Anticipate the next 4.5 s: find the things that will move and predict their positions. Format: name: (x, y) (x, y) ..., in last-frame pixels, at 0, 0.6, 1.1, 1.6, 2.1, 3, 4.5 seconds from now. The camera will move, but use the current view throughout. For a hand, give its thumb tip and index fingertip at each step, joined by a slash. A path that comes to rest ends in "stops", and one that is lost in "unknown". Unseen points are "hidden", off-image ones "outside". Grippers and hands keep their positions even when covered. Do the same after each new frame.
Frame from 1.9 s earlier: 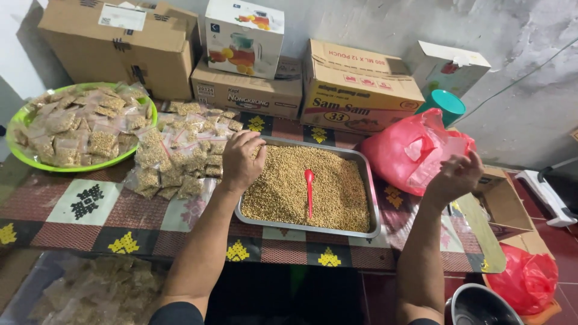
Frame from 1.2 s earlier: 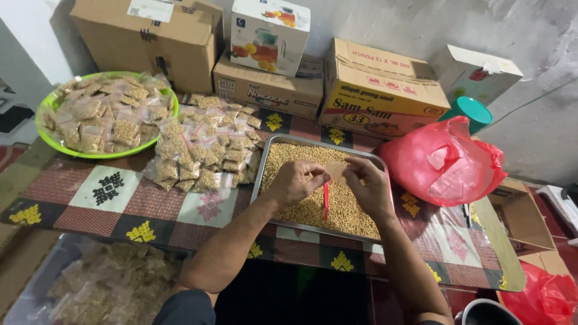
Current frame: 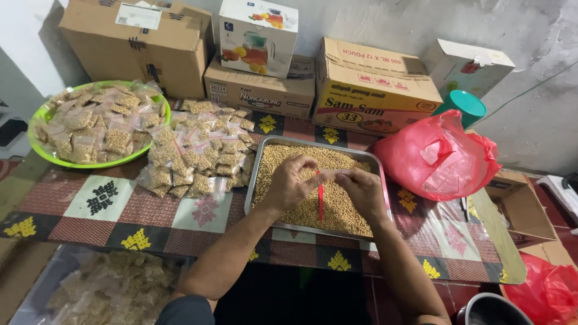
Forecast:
red plastic spoon: (321, 196) (321, 196) (321, 196) (321, 196) (321, 196) (333, 178) (351, 159)
small clear zip bag: (329, 175) (328, 178) (325, 180) (321, 179) (306, 168) (293, 160) (292, 161)
left hand: (328, 176)/(318, 173) (323, 173)/(322, 182) (326, 175)/(326, 180) (328, 184)/(325, 167) (314, 169)/(309, 155) (304, 163)/(298, 147) (304, 165)/(299, 152)
right hand: (335, 179)/(335, 175) (341, 179)/(336, 170) (323, 188)/(320, 181) (329, 185)/(323, 178) (469, 173)/(507, 160) (335, 189)/(328, 178) (358, 159)/(356, 156)

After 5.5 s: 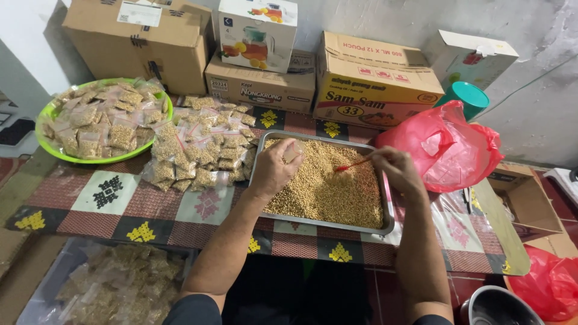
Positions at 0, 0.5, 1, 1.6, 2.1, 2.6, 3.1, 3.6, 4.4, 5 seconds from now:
red plastic spoon: (358, 163) (336, 187) (326, 194) (357, 181) (366, 164) (368, 160) stops
small clear zip bag: (292, 153) (291, 153) (292, 152) (293, 155) (309, 155) (320, 163) (323, 164) (323, 163) (320, 163) (318, 160)
left hand: (302, 158)/(297, 144) (302, 159)/(296, 144) (303, 159)/(295, 143) (304, 161)/(300, 148) (317, 165)/(315, 152) (323, 172)/(324, 163) (327, 177)/(325, 162) (325, 172)/(322, 163) (324, 174)/(321, 163) (328, 170)/(325, 157)
right hand: (373, 159)/(369, 157) (353, 176)/(348, 175) (343, 183)/(336, 182) (375, 167)/(370, 169) (382, 151)/(378, 154) (382, 149)/(377, 151) (384, 148)/(378, 150) (390, 149)/(382, 150) (388, 146)/(383, 148) (386, 151)/(381, 152)

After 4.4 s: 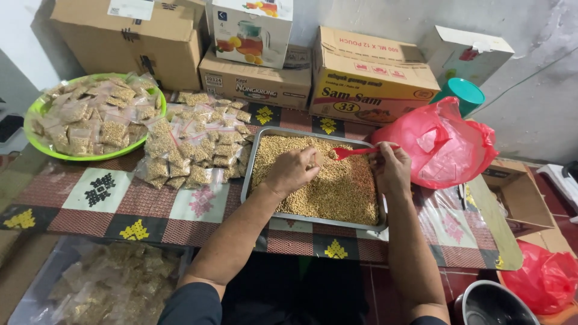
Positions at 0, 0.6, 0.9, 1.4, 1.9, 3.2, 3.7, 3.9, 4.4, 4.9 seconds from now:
red plastic spoon: (359, 152) (361, 153) (344, 168) stops
small clear zip bag: (315, 160) (313, 157) (312, 155) (320, 166) (326, 167) (331, 175) (330, 174) (330, 175) (331, 175) hidden
left hand: (319, 171)/(316, 160) (323, 167)/(320, 154) (319, 160)/(318, 153) (333, 170)/(329, 163) (325, 160)/(327, 162) (334, 173)/(336, 173) (334, 174)/(333, 174) (335, 175)/(335, 176) (332, 172)/(333, 174) (228, 124)/(236, 136)
right hand: (383, 143)/(378, 145) (381, 148)/(376, 149) (343, 176)/(340, 165) (328, 170)/(330, 160) (337, 164)/(338, 156) (334, 168)/(337, 170) (332, 171)/(336, 172) (332, 171)/(337, 172) (333, 171)/(338, 172) (460, 147)/(448, 150)

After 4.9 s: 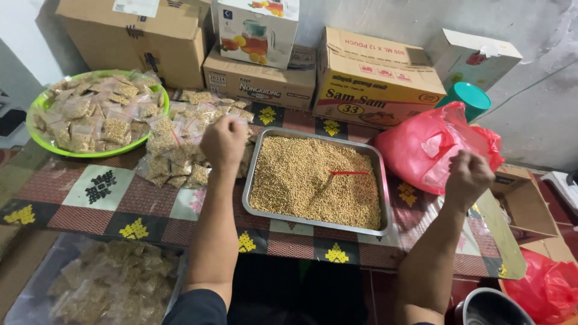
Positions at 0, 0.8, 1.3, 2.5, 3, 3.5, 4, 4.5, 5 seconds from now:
small clear zip bag: hidden hidden (457, 160) (328, 175) (319, 170) (326, 172) (326, 173) (323, 173) (322, 169)
left hand: (231, 123)/(239, 136) (258, 126)/(257, 126) (264, 125)/(262, 126) (323, 163)/(322, 161) (307, 145)/(307, 153) (327, 172)/(324, 173) (326, 169)/(327, 173) (325, 169)/(325, 173) (335, 182)/(332, 153)
right hand: (466, 152)/(454, 155) (440, 153)/(434, 146) (474, 152)/(464, 156) (339, 171)/(333, 165) (337, 173)/(328, 159) (332, 174)/(332, 173) (337, 174)/(335, 171) (331, 178)/(329, 176) (333, 174)/(333, 173)

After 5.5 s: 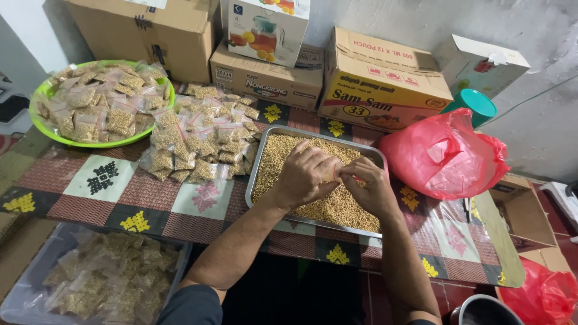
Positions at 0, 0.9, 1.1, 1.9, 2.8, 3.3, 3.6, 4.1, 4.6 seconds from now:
small clear zip bag: (332, 172) (336, 198) (337, 198) (336, 176) (323, 188) (328, 177) (328, 174) (328, 179) (316, 161)
left hand: (341, 182)/(338, 160) (341, 206)/(329, 184) (333, 205)/(326, 185) (334, 182)/(328, 167) (319, 185)/(319, 178) (338, 186)/(330, 168) (341, 185)/(337, 167) (341, 191)/(339, 172) (328, 168)/(321, 150)
right hand: (340, 176)/(336, 171) (387, 162)/(385, 160) (392, 159)/(389, 159) (393, 157)/(392, 153) (369, 167)/(368, 164) (366, 166)/(365, 165) (350, 177)/(350, 173) (341, 185)/(339, 185) (357, 191)/(353, 176)

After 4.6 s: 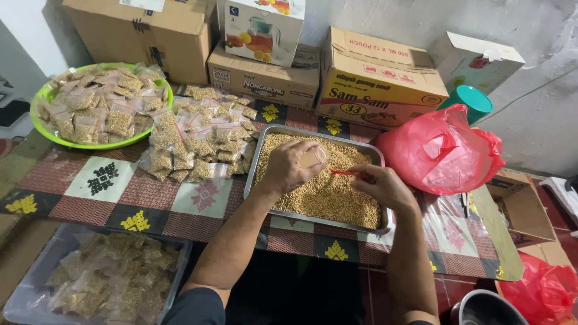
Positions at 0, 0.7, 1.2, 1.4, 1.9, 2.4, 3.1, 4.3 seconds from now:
red plastic spoon: (349, 173) (353, 166) (359, 158) (347, 160) (350, 166) (361, 155) (341, 171) hidden
small clear zip bag: (312, 158) (315, 163) (317, 166) (318, 166) (317, 164) (318, 166) (316, 160) (325, 177)
left hand: (324, 165)/(317, 148) (322, 174)/(317, 159) (324, 178)/(316, 164) (324, 177)/(318, 165) (325, 173)/(319, 157) (324, 177)/(318, 162) (323, 163)/(318, 154) (332, 177)/(332, 175)
right hand: (354, 187)/(350, 173) (366, 156)/(361, 158) (381, 149)/(376, 150) (371, 151)/(366, 152) (371, 153)/(367, 155) (388, 146)/(383, 148) (341, 178)/(336, 172) (330, 171)/(330, 168)

